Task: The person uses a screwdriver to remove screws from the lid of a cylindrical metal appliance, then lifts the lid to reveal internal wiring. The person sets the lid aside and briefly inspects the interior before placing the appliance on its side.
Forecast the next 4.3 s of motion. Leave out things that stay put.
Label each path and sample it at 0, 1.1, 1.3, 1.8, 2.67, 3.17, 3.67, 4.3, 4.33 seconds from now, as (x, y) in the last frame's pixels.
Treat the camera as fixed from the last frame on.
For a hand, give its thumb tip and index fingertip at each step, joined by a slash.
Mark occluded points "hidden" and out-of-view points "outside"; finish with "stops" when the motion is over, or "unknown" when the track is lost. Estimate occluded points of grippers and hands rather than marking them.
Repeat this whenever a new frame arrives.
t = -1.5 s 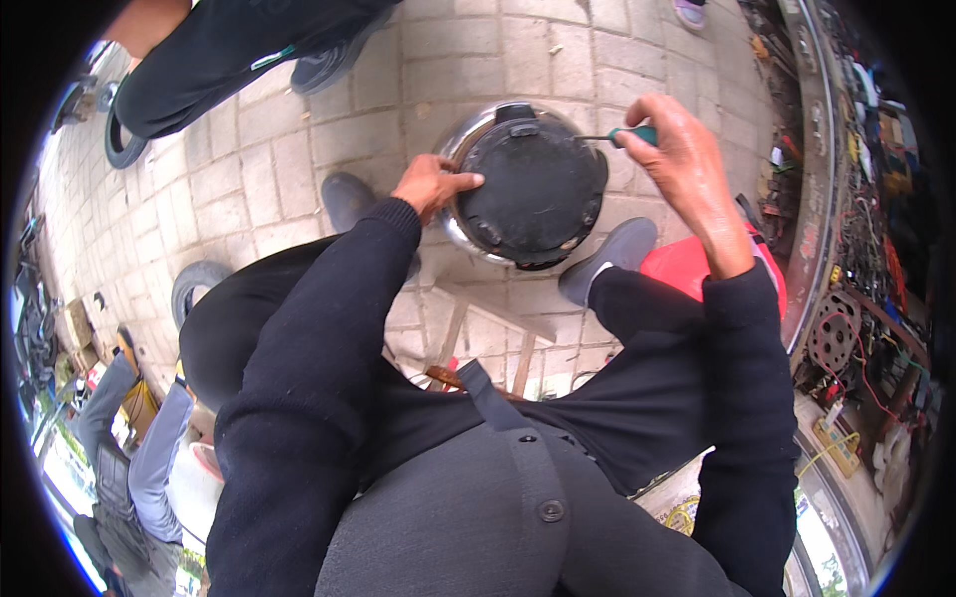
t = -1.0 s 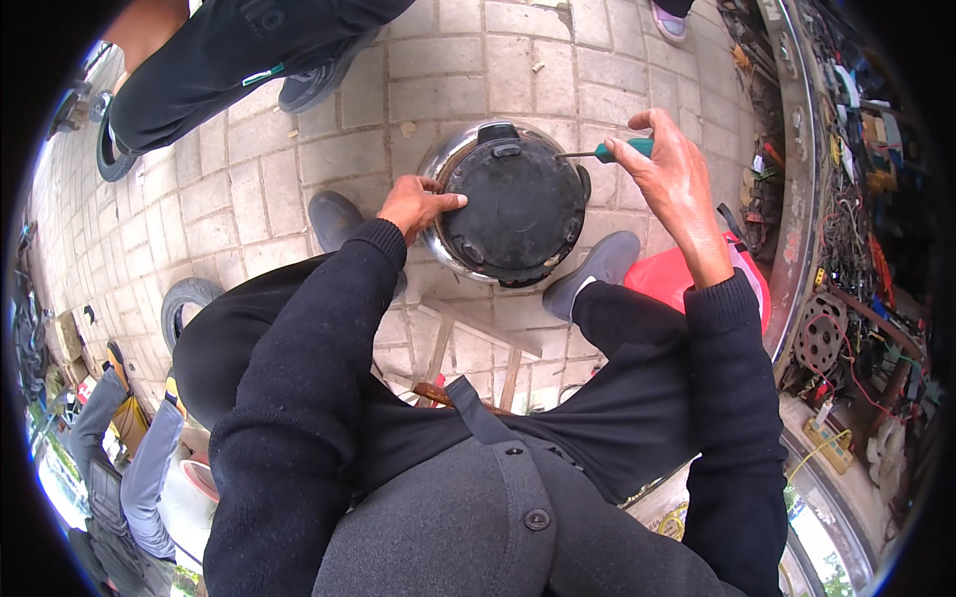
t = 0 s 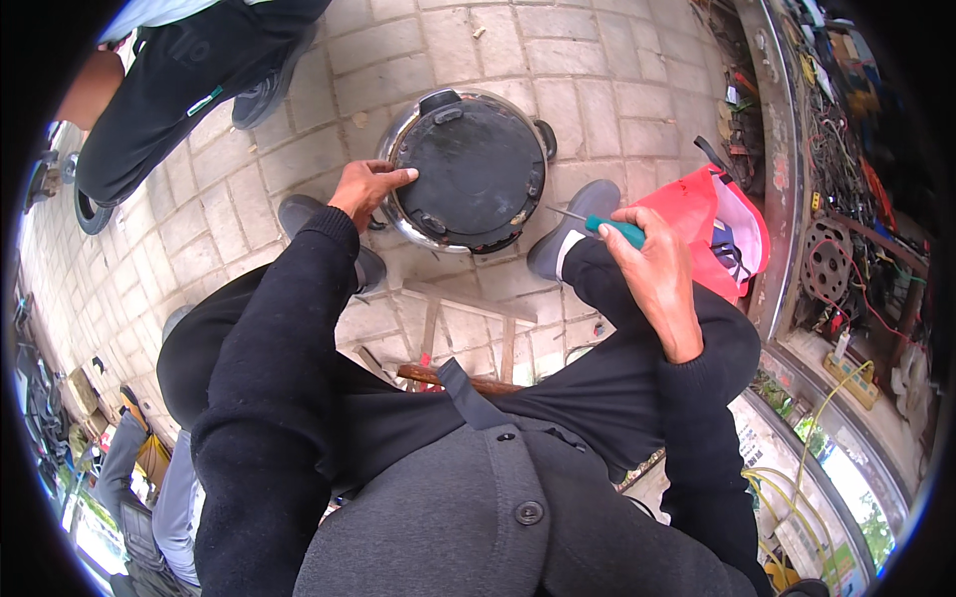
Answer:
green-handled screwdriver: (596, 224) (590, 220) (589, 219) (580, 219) (577, 210) (578, 215) (588, 216) (576, 215) (576, 215)
right hand: (608, 229)/(621, 218) (602, 220)/(616, 218) (600, 219)/(615, 216) (584, 220)/(598, 228) (580, 218)/(594, 211) (601, 238)/(600, 213) (589, 216)/(594, 209) (596, 232)/(594, 219) (597, 232)/(594, 218)

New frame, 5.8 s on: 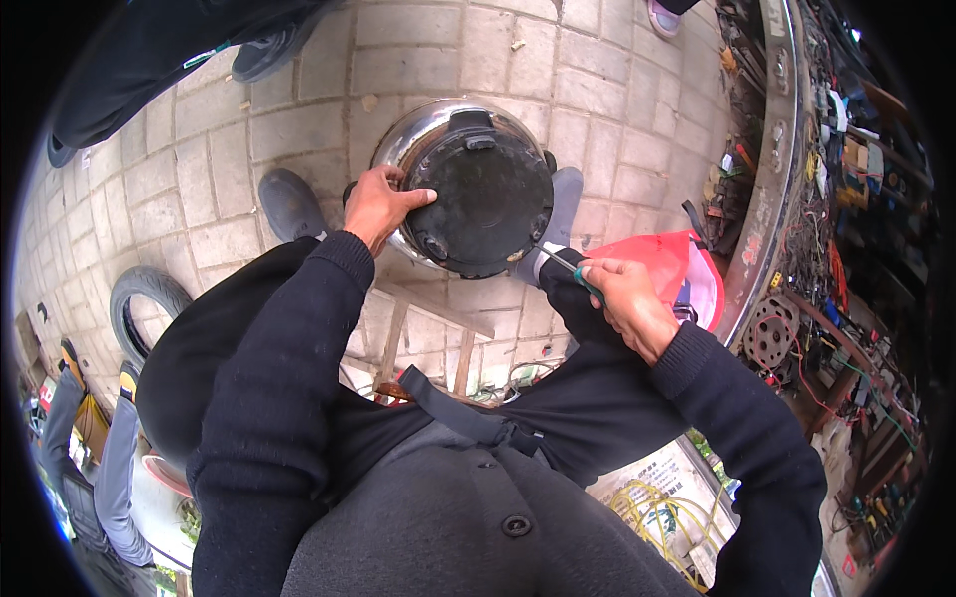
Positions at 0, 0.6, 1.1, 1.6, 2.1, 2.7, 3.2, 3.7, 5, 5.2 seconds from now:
left hand: (429, 197)/(403, 179) (432, 197)/(405, 181) (434, 200)/(405, 183) (433, 197)/(407, 183) (431, 201)/(401, 181) (434, 195)/(409, 181) (429, 197)/(402, 177) (431, 190)/(404, 174) (571, 262)/(592, 285) (558, 260)/(589, 285)
right hand: (584, 271)/(577, 272) (580, 274)/(577, 272) (584, 278)/(585, 273) (584, 278)/(586, 270) (580, 283)/(583, 269) (585, 274)/(586, 273) (589, 272)/(583, 274) (573, 273)/(568, 271) (584, 282)/(573, 281) (568, 283)/(559, 281)

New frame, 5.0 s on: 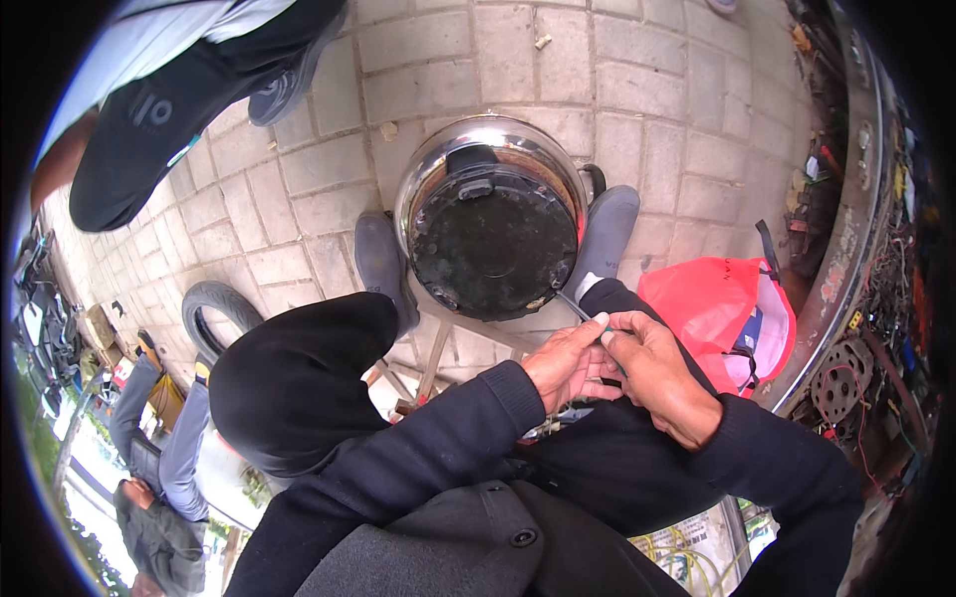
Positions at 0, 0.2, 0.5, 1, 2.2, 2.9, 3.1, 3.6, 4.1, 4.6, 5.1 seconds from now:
green-handled screwdriver: (602, 331) (593, 337) (577, 337) (574, 333) (580, 337) (584, 348) (582, 354) (580, 372) (576, 374) stops
left hand: (599, 309)/(625, 333) (586, 305)/(623, 332) (572, 316)/(605, 343) (569, 316)/(589, 345) (568, 313)/(588, 344) (572, 304)/(587, 336) (572, 313)/(584, 345) (576, 338)/(572, 350) (583, 323)/(584, 350) (587, 323)/(590, 346) (588, 323)/(595, 340)
right hand: (608, 337)/(605, 327) (590, 336)/(589, 326) (583, 343)/(580, 337) (583, 341)/(565, 336) (577, 341)/(576, 335) (594, 340)/(593, 345) (591, 339)/(587, 349) (585, 335)/(576, 357) (590, 333)/(571, 344) stops

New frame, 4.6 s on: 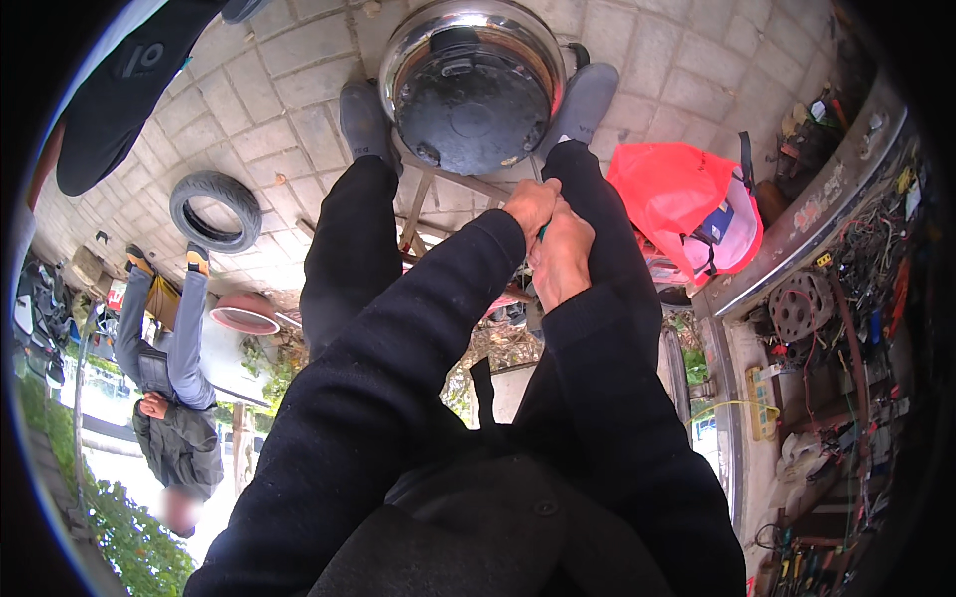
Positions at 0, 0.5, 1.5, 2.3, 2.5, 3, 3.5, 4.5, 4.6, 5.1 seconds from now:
green-handled screwdriver: (542, 228) (540, 227) (552, 201) (461, 231) (462, 226) (464, 222) (463, 223) (460, 230) (450, 195) (450, 196)
left hand: (557, 183)/(559, 204) (558, 184)/(563, 199) (549, 179)/(565, 190) (452, 213)/(475, 216) (453, 208)/(478, 213) (455, 205)/(477, 207) (454, 204)/(477, 207) (451, 199)/(467, 210) (456, 195)/(467, 209) (460, 196)/(474, 221)
right hand: (558, 195)/(536, 198) (556, 195)/(534, 201) (547, 200)/(552, 198) (462, 233)/(455, 232) (464, 228)/(454, 229) (463, 224)/(455, 224) (463, 225)/(456, 224) (466, 214)/(455, 232) (467, 212)/(455, 230) (467, 206)/(453, 224)

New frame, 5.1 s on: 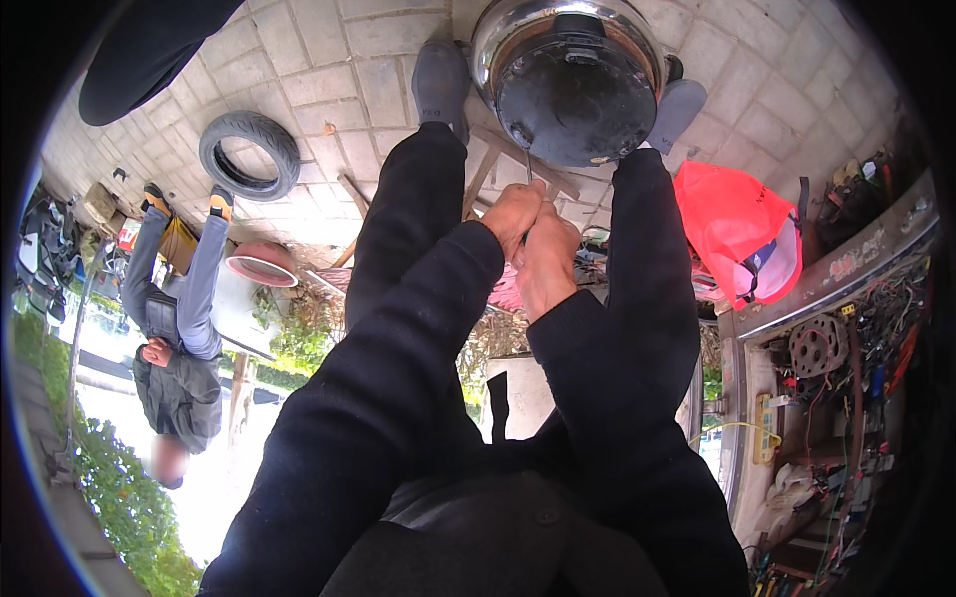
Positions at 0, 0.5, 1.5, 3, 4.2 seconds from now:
green-handled screwdriver: (530, 181) (531, 173) (524, 202) (542, 203) hidden
left hand: (541, 182)/(548, 210) (546, 178)/(559, 196) (528, 175)/(536, 190) (540, 170)/(522, 175) (538, 96)/(514, 18)
right hand: (547, 194)/(531, 210) (539, 198)/(542, 212) (512, 230)/(528, 216) (532, 237)/(535, 228) (512, 208)/(535, 207)

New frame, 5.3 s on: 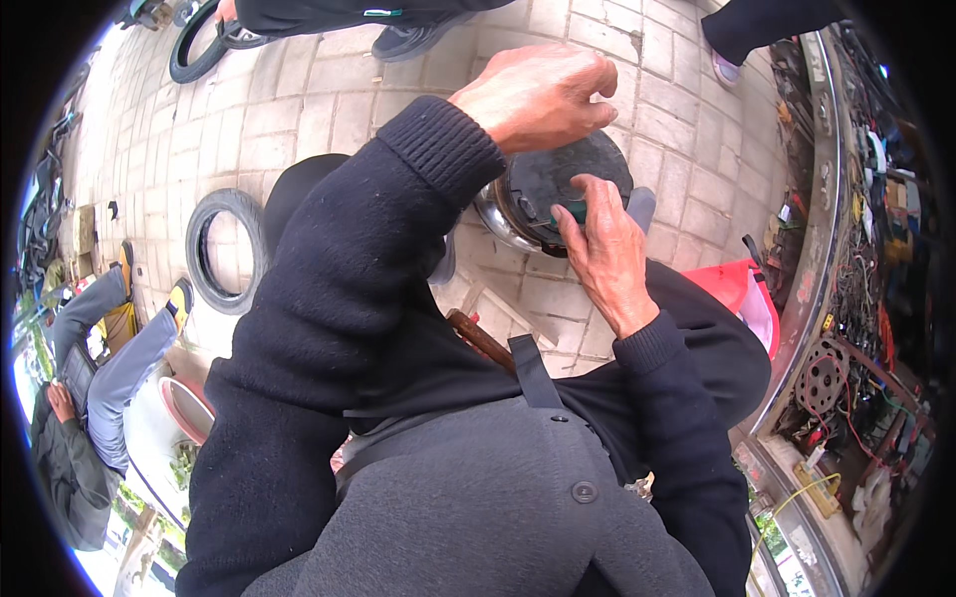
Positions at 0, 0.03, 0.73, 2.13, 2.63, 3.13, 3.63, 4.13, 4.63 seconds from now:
green-handled screwdriver: (569, 212) (568, 211) (563, 225) (558, 224) (566, 225) (563, 223) (551, 229) (550, 232) (568, 226)
left hand: (609, 112)/(603, 87) (611, 112)/(604, 87) (608, 121)/(600, 97) (593, 126)/(583, 105) (530, 170)/(525, 169) (519, 215)/(519, 232) (526, 221)/(528, 229) (520, 224)/(520, 232) (524, 236)/(521, 226)
right hand: (558, 213)/(580, 199) (556, 211)/(578, 199) (565, 226)/(583, 208) (557, 236)/(568, 208) (570, 220)/(583, 199) (560, 229)/(570, 202) (557, 236)/(568, 212) (564, 242)/(569, 213) (580, 232)/(590, 214)

